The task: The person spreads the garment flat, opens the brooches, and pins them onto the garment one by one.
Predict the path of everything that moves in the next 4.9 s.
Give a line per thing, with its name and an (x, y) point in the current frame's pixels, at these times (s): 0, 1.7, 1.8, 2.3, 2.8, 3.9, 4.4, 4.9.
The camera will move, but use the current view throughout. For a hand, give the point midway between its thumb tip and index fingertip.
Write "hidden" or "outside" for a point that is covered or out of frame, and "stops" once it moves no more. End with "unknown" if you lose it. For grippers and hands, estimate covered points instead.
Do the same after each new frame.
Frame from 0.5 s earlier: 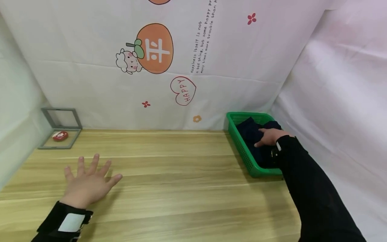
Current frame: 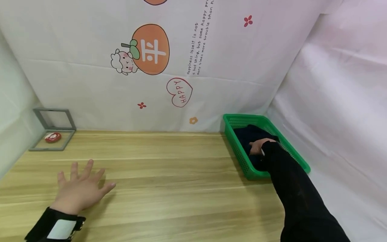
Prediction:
navy button-up shirt: (252, 138) (249, 138) (248, 138) (249, 148) (259, 135) hidden (165, 159) hidden
left hand: (113, 176) (114, 180) (113, 180) (112, 181) (114, 178) (120, 178) (122, 176) (155, 173)
right hand: (253, 149) (253, 142) (251, 144) (251, 145) (272, 127) unknown

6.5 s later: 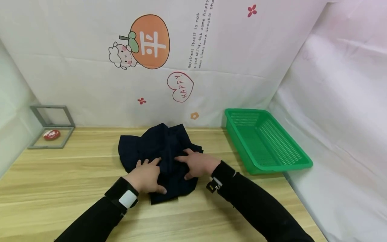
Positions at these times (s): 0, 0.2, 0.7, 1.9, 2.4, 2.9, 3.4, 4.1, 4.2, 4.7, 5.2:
navy button-up shirt: (166, 155) (166, 155) (165, 158) (148, 147) (148, 151) (153, 151) (154, 157) (155, 164) (156, 164) (157, 172) (161, 183)
left hand: (168, 182) (166, 183) (162, 175) (127, 143) (133, 150) (152, 158) (154, 157) (146, 154) (144, 152) (162, 173) (169, 151)
right hand: (183, 166) (182, 164) (185, 170) (200, 142) (181, 159) (164, 167) (174, 163) (186, 155) (186, 159) (188, 141) (186, 147)

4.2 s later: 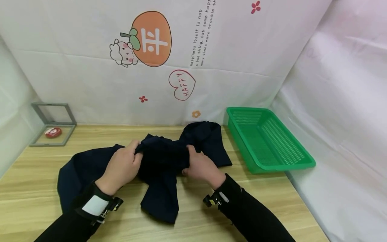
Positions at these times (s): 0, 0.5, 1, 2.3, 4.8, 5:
navy button-up shirt: (157, 163) (158, 171) (163, 182) (165, 180) (169, 158) (169, 159)
left hand: (145, 151) (163, 172) (170, 150) (166, 162) (158, 168) (158, 164)
right hand: (188, 158) (190, 140) (188, 146) (198, 143) unknown

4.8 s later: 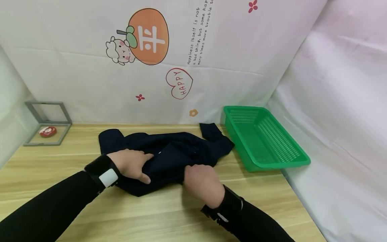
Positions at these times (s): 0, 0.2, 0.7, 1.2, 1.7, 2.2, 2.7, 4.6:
navy button-up shirt: (166, 157) (167, 158) (164, 164) (169, 168) (172, 155) (163, 159) (156, 164) (153, 165)
left hand: (155, 167) (156, 163) (145, 141) (146, 155) (127, 158) (112, 157) (120, 169) (145, 137)

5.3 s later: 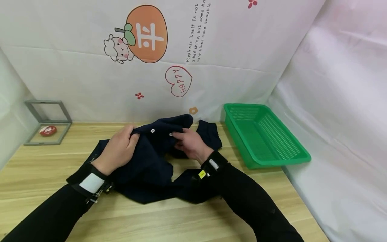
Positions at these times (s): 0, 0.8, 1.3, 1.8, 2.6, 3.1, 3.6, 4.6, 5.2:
navy button-up shirt: (150, 161) (159, 165) (159, 164) (159, 167) (161, 168) (159, 169) (161, 167) (156, 169) (155, 168)
left hand: (142, 134) (147, 150) (146, 162) (139, 168) (138, 171) (137, 171) (139, 154) (125, 144) (137, 161)
right hand: (176, 133) (195, 152) (208, 125) unknown

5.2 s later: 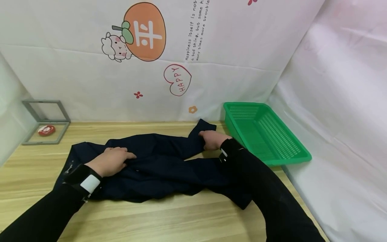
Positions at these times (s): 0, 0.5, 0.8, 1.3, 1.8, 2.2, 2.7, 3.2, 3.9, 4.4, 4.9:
navy button-up shirt: (154, 168) (155, 168) (155, 168) (155, 170) (153, 171) (152, 171) (148, 167) (149, 168) (147, 167) (147, 163) (146, 161)
left hand: (136, 161) (132, 147) (132, 157) (127, 169) (126, 153) (119, 145) (106, 129) (125, 155) (125, 149) (122, 143) (121, 140)

